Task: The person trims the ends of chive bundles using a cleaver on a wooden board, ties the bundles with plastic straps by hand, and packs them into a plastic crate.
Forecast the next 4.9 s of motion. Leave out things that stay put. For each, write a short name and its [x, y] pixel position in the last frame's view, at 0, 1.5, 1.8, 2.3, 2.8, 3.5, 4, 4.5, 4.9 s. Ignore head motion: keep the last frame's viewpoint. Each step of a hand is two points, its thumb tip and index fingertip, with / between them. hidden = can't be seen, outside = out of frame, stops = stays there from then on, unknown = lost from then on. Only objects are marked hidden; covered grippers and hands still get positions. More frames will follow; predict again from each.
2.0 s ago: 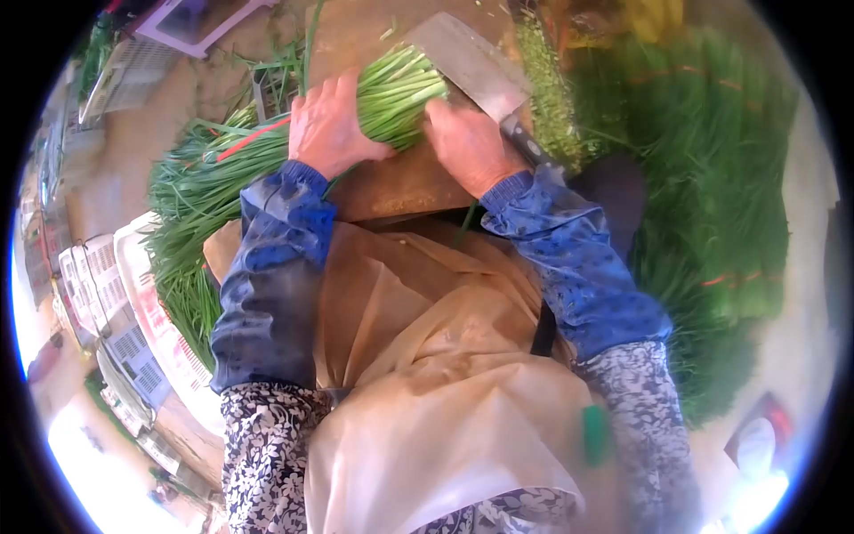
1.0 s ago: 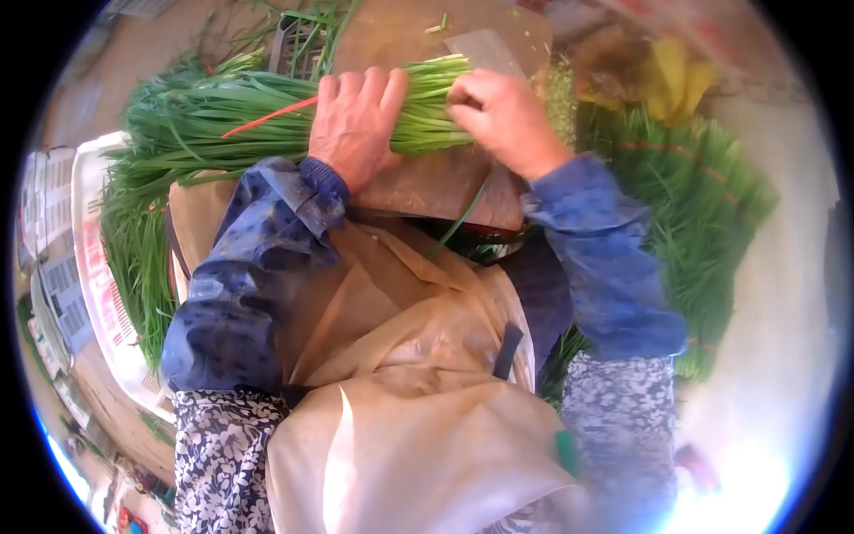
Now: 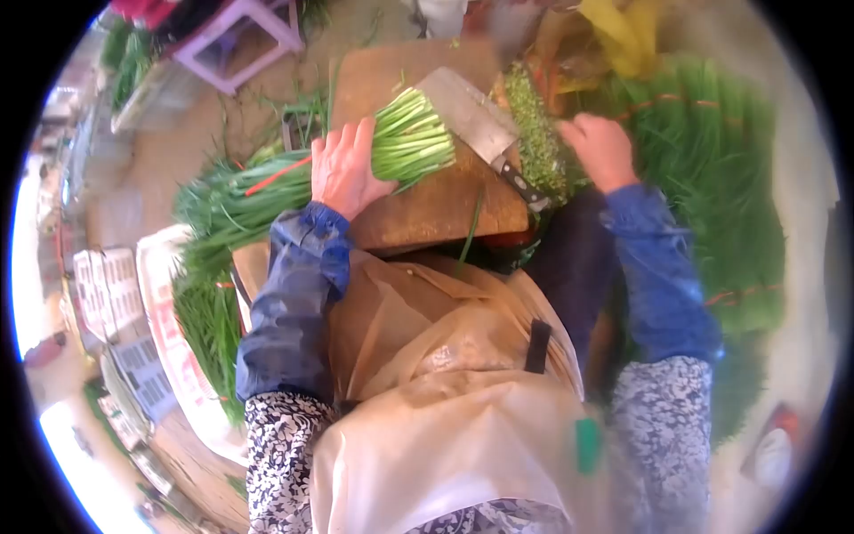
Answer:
chive bundle tied with red strap: [304, 176] [175, 428] [189, 401] [280, 347] [301, 353] [333, 337] [335, 323] [289, 347] [307, 348]
left hand: [387, 177]/[371, 122] [180, 428]/[124, 395] [179, 412]/[152, 355] [308, 359]/[272, 282] [302, 307]/[272, 241] [331, 260]/[338, 221] [355, 363]/[285, 288] [297, 372]/[245, 286] [302, 372]/[276, 282]
right hand: [569, 128]/[569, 133] [306, 241]/[284, 219] [228, 370]/[205, 298] [314, 278]/[290, 262] [323, 295]/[324, 280] [341, 251]/[353, 246] [404, 242]/[416, 231] [419, 173]/[426, 166] [344, 297]/[328, 228]

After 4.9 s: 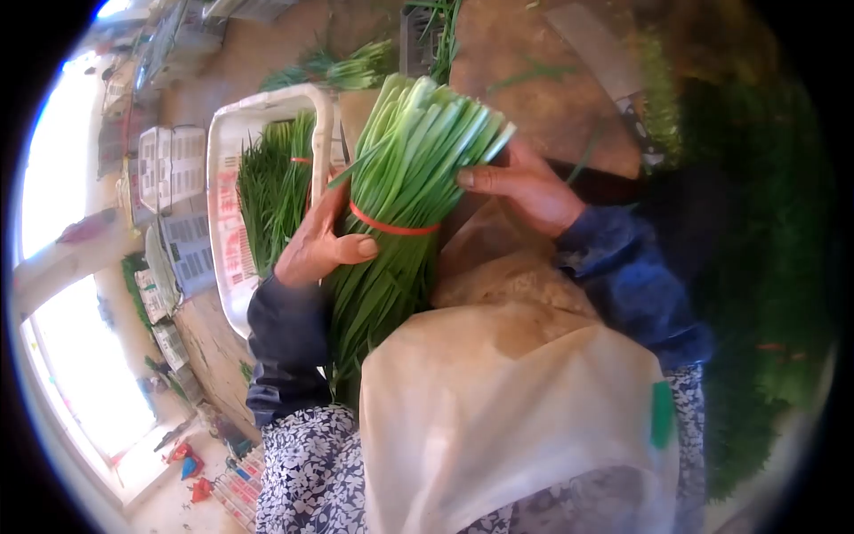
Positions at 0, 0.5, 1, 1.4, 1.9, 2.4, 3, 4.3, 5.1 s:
chive bundle tied with red strap: [394, 224] [382, 213] [399, 194] [372, 199] [204, 286] [266, 174] [263, 180] [257, 200] [243, 198]
left hand: [384, 246]/[374, 148] [437, 221]/[380, 137] [427, 215]/[365, 132] [419, 215]/[368, 125] [181, 286]/[173, 255] [275, 163]/[259, 148] [294, 167]/[269, 166] [273, 228]/[276, 215] [249, 196]/[238, 181]
right hand: [459, 175]/[451, 107] [391, 152]/[395, 124] [533, 23]/[524, 14] [454, 143]/[447, 126] [557, 73]/[554, 63] [508, 135]/[508, 126] [329, 90]/[317, 75] [279, 162]/[281, 155] [274, 161]/[282, 157]

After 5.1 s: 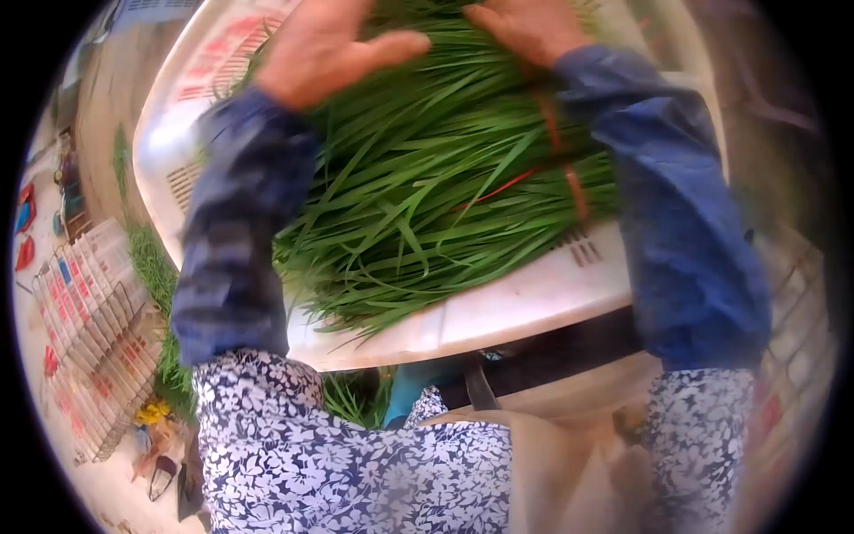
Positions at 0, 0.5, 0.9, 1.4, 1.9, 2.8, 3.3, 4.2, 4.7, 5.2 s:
chive bundle tied with red strap: [427, 67] [432, 84] [412, 116] [437, 110] [405, 111] [405, 111] hidden hidden hidden hidden
chive bundle tied with red strap: hidden hidden hidden hidden hidden hidden hidden [657, 442] [667, 437] [706, 512]
left hand: [410, 44]/outside [434, 86]/[414, 27] [424, 81]/[403, 21] [505, 104]/[499, 40] [564, 121]/[567, 110] [371, 53]/[390, 32] [272, 54]/[280, 30] [718, 292]/[739, 266] [688, 420]/[699, 414] [701, 513]/[727, 500]
right hand: [484, 21]/[489, 25] [507, 83]/[483, 59] [445, 155]/[444, 142] [653, 89]/[639, 83] [718, 443]/[720, 433] [606, 469]/[605, 465] [575, 439]/[574, 434] [594, 489]/[600, 497] [678, 434]/[686, 451] [698, 506]/[701, 529]

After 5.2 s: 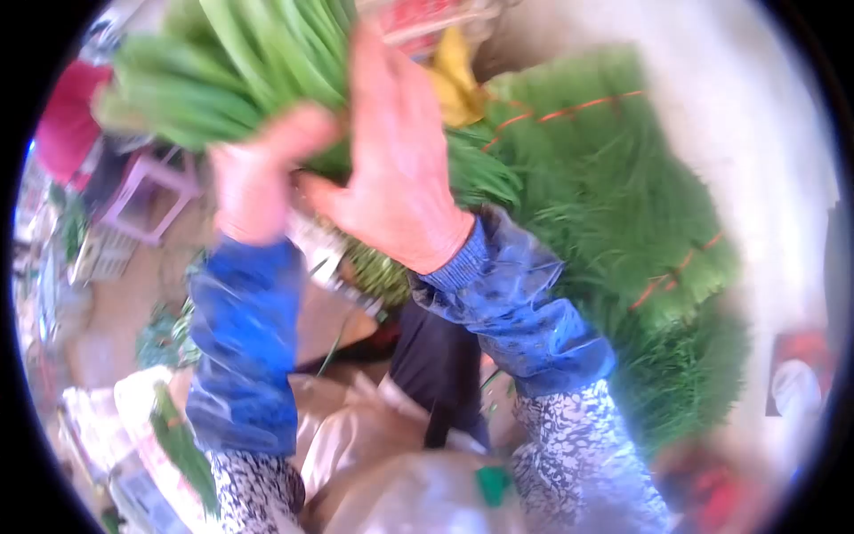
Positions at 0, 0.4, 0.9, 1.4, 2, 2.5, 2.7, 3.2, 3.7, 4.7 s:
chive bundle tied with red strap: [314, 100] [189, 346] [228, 336] [246, 316] [268, 333] [248, 322] [245, 316] [241, 311] [242, 313] [236, 306]
steel cleaver with black handle: [320, 254] [324, 236] [332, 207] [308, 266] [315, 267] [314, 235] [316, 244] [305, 232] [333, 249] [345, 234]
left hand: [318, 123]/[284, 66] [245, 309]/[221, 274] [293, 307]/[254, 245] [313, 300]/[281, 248] [291, 271]/[281, 261] [292, 274]/[284, 263] [299, 282]/[287, 260] [307, 294]/[288, 262] [310, 297]/[290, 262] [295, 312]/[263, 247]
right hand: [314, 159]/[383, 15] [334, 296]/[325, 264] [330, 238]/[341, 238] [342, 312]/[347, 306] [326, 285]/[336, 285] [337, 282]/[345, 276] [338, 290]/[348, 283] [333, 263]/[344, 260] [348, 279]/[361, 280] [356, 261]/[367, 261]

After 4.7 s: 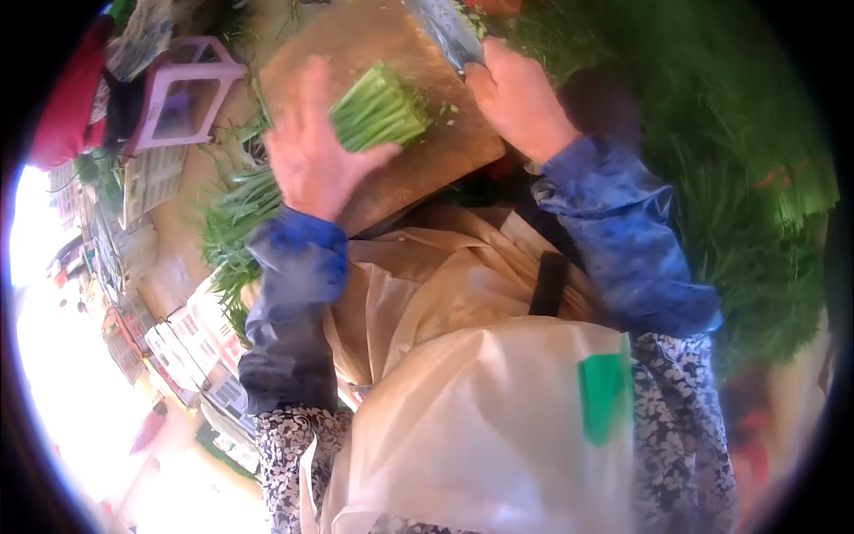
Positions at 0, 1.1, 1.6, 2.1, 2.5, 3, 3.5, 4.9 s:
chive bundle tied with red strap: [300, 158] [315, 169] [315, 176] [128, 169] [319, 257] [295, 301] [325, 290] [315, 334]
steel cleaver with black handle: [450, 32] [441, 76] [428, 92] [385, 38] [380, 53] [380, 53] [380, 53] hidden
left hand: [388, 145]/[329, 59] [387, 168]/[354, 102] [388, 159]/[358, 105] [152, 196]/[114, 158] [291, 380]/[272, 360] [280, 341]/[231, 290] [323, 308]/[255, 264] [303, 348]/[231, 321]
right hand: [473, 63]/[487, 65] [469, 119]/[480, 122] [438, 131]/[449, 132] [433, 61]/[426, 48] [349, 336]/[320, 326] [356, 339]/[326, 337] [390, 385]/[386, 378] [380, 354]/[356, 337]

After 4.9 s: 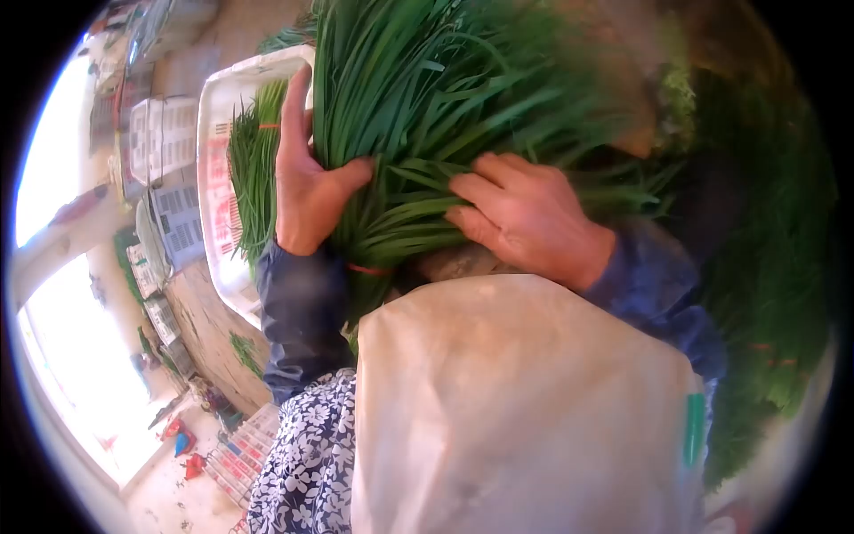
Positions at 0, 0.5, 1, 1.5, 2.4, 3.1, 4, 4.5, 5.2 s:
chive bundle tied with red strap: [407, 154] [395, 138] [382, 125] [392, 128] [394, 138] [395, 138] [401, 123] [399, 139] [379, 152]
left hand: [368, 161]/[308, 71] [363, 161]/[295, 75] [350, 157]/[270, 81] [361, 159]/[274, 75] [376, 156]/[294, 68] [374, 150]/[293, 68] [349, 137]/[282, 72] [361, 145]/[290, 71] [363, 151]/[278, 82]
right hand: [462, 228]/[454, 190] [437, 223]/[437, 208] [416, 226]/[402, 165] [434, 175]/[447, 104] [427, 136]/[413, 119] [406, 161]/[398, 151] [479, 237]/[455, 177] [472, 167]/[460, 145] [414, 172]/[397, 155]

